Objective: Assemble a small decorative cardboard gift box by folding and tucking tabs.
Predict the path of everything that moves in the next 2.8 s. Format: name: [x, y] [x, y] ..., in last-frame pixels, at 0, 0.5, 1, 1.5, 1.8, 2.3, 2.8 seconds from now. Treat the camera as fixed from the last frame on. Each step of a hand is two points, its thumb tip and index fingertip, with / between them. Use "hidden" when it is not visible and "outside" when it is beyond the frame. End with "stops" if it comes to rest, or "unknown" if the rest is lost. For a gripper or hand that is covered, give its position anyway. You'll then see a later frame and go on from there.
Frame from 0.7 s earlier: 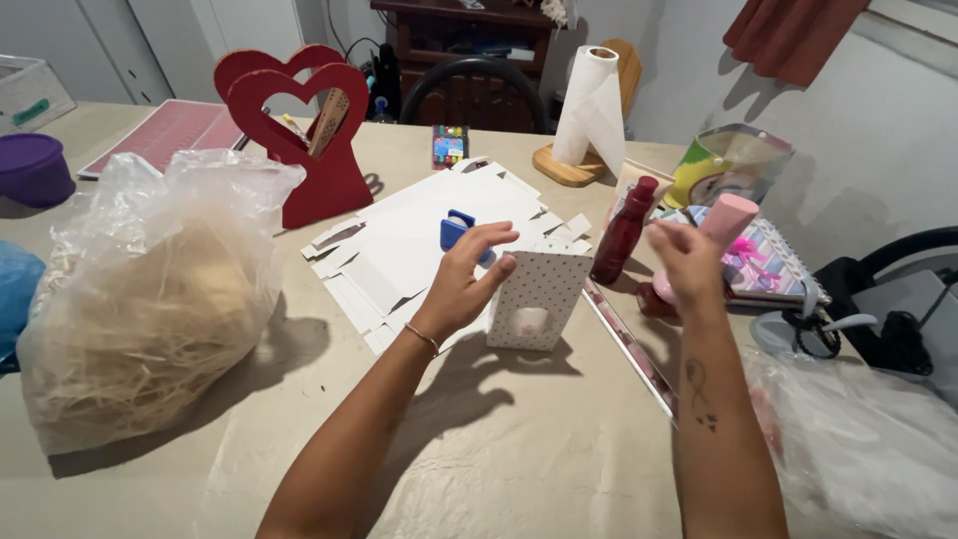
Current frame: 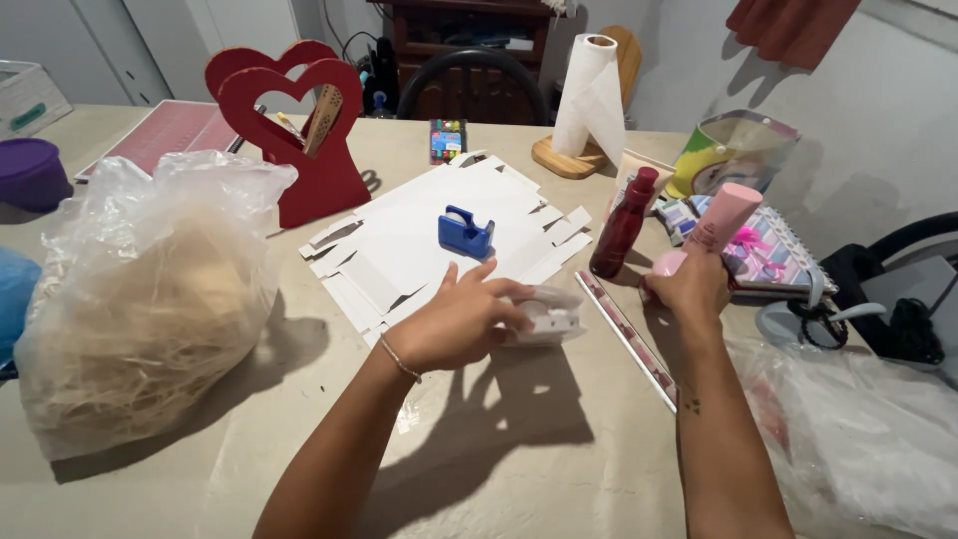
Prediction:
white polka-dot gift box: [543, 317] [547, 337] [547, 329] [542, 327] [523, 315] [527, 302] [524, 292]
round pink case: [669, 265] [593, 268] [551, 274] [536, 299] [524, 273] [520, 258] [516, 243]
left hand: [512, 344]/[522, 336] [505, 374]/[529, 370] [508, 352]/[532, 354] [514, 338]/[533, 333] [514, 310]/[523, 302] [519, 279]/[515, 271] [522, 275]/[505, 225]
right hand: [643, 276]/[681, 252] [617, 264]/[580, 238] [569, 276]/[558, 243] [540, 317]/[532, 279] [524, 280]/[522, 270] [528, 254]/[527, 249] [550, 282]/[547, 220]

